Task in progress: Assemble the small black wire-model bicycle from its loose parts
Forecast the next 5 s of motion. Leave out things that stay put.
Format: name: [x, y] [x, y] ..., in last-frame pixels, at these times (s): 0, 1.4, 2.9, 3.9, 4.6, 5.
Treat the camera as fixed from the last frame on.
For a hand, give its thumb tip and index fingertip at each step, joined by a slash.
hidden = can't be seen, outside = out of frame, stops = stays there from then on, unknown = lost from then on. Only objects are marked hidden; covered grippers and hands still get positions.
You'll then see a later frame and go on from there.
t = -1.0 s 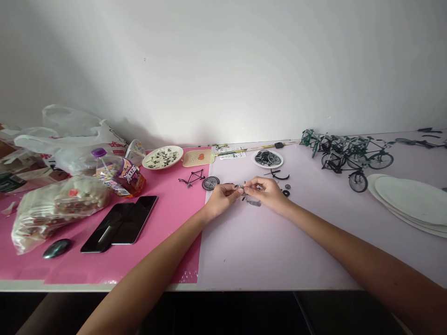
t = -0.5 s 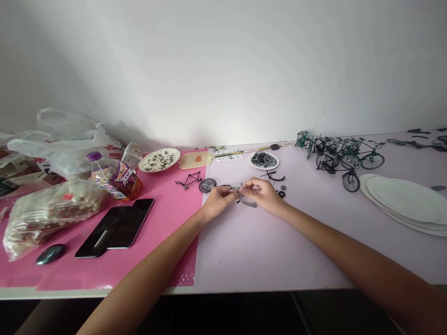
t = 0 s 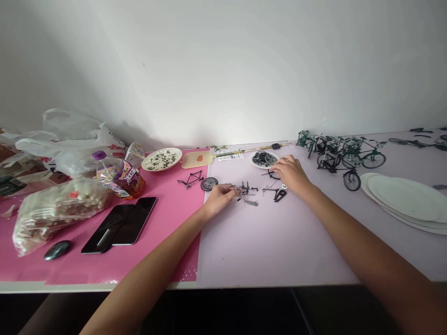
left hand: [239, 194]/[241, 197] [234, 189]/[236, 192] stops
right hand: [275, 169]/[270, 172] [251, 183]/[242, 186] [245, 186]/[252, 193] [246, 187]/[254, 194] [245, 188]/[253, 193] [245, 189]/[249, 190]

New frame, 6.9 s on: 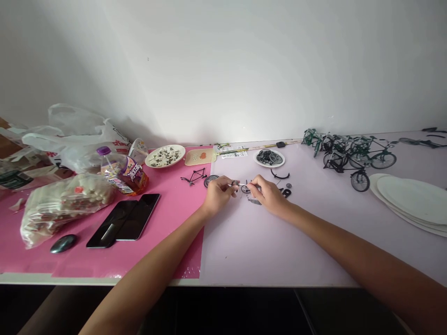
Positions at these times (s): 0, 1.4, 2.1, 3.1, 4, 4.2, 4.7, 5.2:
black miniature bicycle frame: [196, 176] [196, 176] [196, 176] [197, 173] [229, 169] [236, 175] [237, 177] [233, 172]
left hand: [241, 185]/[237, 190] [239, 186]/[240, 188] [232, 184]/[234, 182] [190, 180]/[200, 173] [221, 175]/[218, 175] [233, 180]/[227, 174] [238, 183]/[237, 181] [232, 186]/[233, 185]
right hand: [249, 186]/[255, 191] [250, 184]/[259, 194] [251, 181]/[251, 182] [247, 184]/[244, 184] stops

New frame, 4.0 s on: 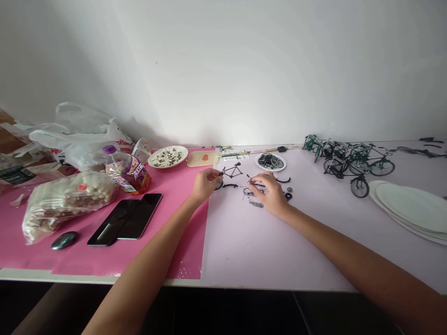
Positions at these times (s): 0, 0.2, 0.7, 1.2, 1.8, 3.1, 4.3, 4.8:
black miniature bicycle frame: [232, 171] [239, 177] [240, 180] [236, 175] [241, 178] [243, 178] [243, 177] [240, 180]
left hand: [224, 177]/[220, 177] [235, 182]/[230, 177] [241, 185]/[239, 184] [234, 189]/[235, 187] [235, 192]/[238, 192] [244, 195]/[239, 197] [242, 195]/[237, 201] [236, 189]/[235, 199]
right hand: [249, 186]/[250, 185] [249, 185]/[249, 183] [249, 185]/[248, 183] [247, 189]/[248, 185] [243, 194]/[244, 191] [243, 195]/[238, 195] [242, 195]/[241, 198] [253, 189]/[250, 177]

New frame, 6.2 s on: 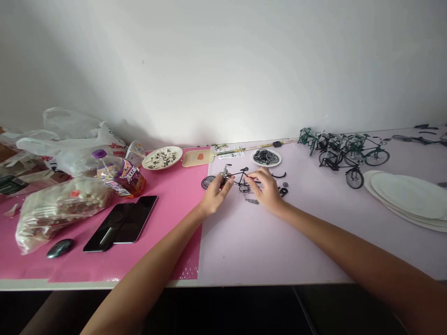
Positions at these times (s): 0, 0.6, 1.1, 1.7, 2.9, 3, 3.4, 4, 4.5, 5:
black miniature bicycle frame: [237, 178] [236, 178] [236, 177] [237, 177] [235, 175] [235, 175] [219, 165] [208, 168] [210, 169] [214, 171]
right hand: [248, 178]/[246, 181] [247, 179]/[246, 181] [249, 178]/[246, 180] [251, 177]/[248, 178] [251, 176]/[246, 175] [251, 176]/[246, 174] [270, 163]/[265, 161] [238, 194]/[231, 186] [233, 201]/[226, 197] [237, 194]/[229, 196]

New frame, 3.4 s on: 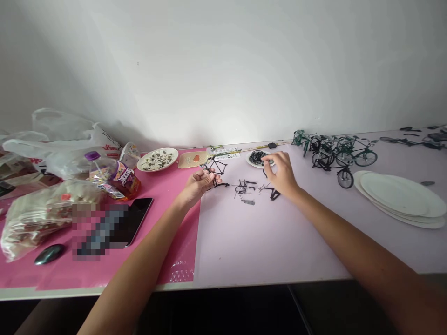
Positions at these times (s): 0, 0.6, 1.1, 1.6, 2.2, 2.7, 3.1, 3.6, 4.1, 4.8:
black miniature bicycle frame: [215, 167] [204, 169] [206, 171] [210, 172] [219, 175] [225, 177] [227, 177] [231, 177] [232, 178] [225, 172]
curved black miniature mudguard: [222, 184] [222, 184] [222, 190] [224, 191] [230, 186] [231, 186] [230, 184] [233, 186] [233, 184] [224, 179]
left hand: [216, 176]/[212, 176] [215, 174]/[208, 174] [217, 176]/[210, 175] [220, 178]/[212, 174] [229, 184]/[221, 178] [233, 186]/[226, 180] [235, 187]/[228, 183] [238, 190]/[233, 183] [238, 190]/[235, 182] [229, 183]/[226, 177]
right hand: [265, 164]/[261, 163] [233, 195]/[227, 187] [229, 202]/[222, 198] [233, 195]/[225, 198] [238, 187]/[230, 185] [239, 186]/[232, 184] [237, 188]/[232, 187] [238, 186]/[237, 189] [238, 187]/[241, 191] [242, 184]/[241, 188]

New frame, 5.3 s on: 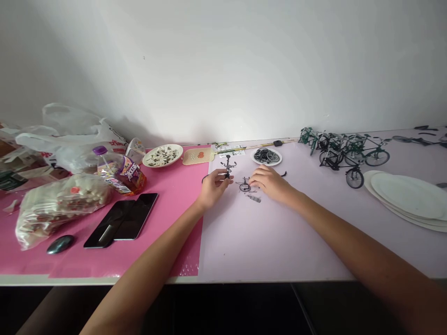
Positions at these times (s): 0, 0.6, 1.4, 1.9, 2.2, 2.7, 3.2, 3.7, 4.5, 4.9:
black miniature bicycle frame: [228, 167] [228, 168] [226, 170] [220, 169] [222, 169] [232, 179] [234, 185] stops
curved black miniature mudguard: [227, 175] [227, 173] [214, 169] [208, 171] [211, 172] hidden hidden hidden hidden hidden
left hand: [232, 179]/[228, 173] [233, 178]/[227, 173] [220, 171]/[220, 168] [216, 168]/[208, 168] [220, 171]/[213, 171] [234, 183]/[230, 180] [239, 189]/[239, 186] stops
right hand: [250, 184]/[249, 189] [252, 190]/[256, 195] [254, 190]/[252, 193] [252, 189]/[252, 194] [250, 183]/[251, 187] [254, 175]/[252, 178] [243, 184]/[241, 186] stops

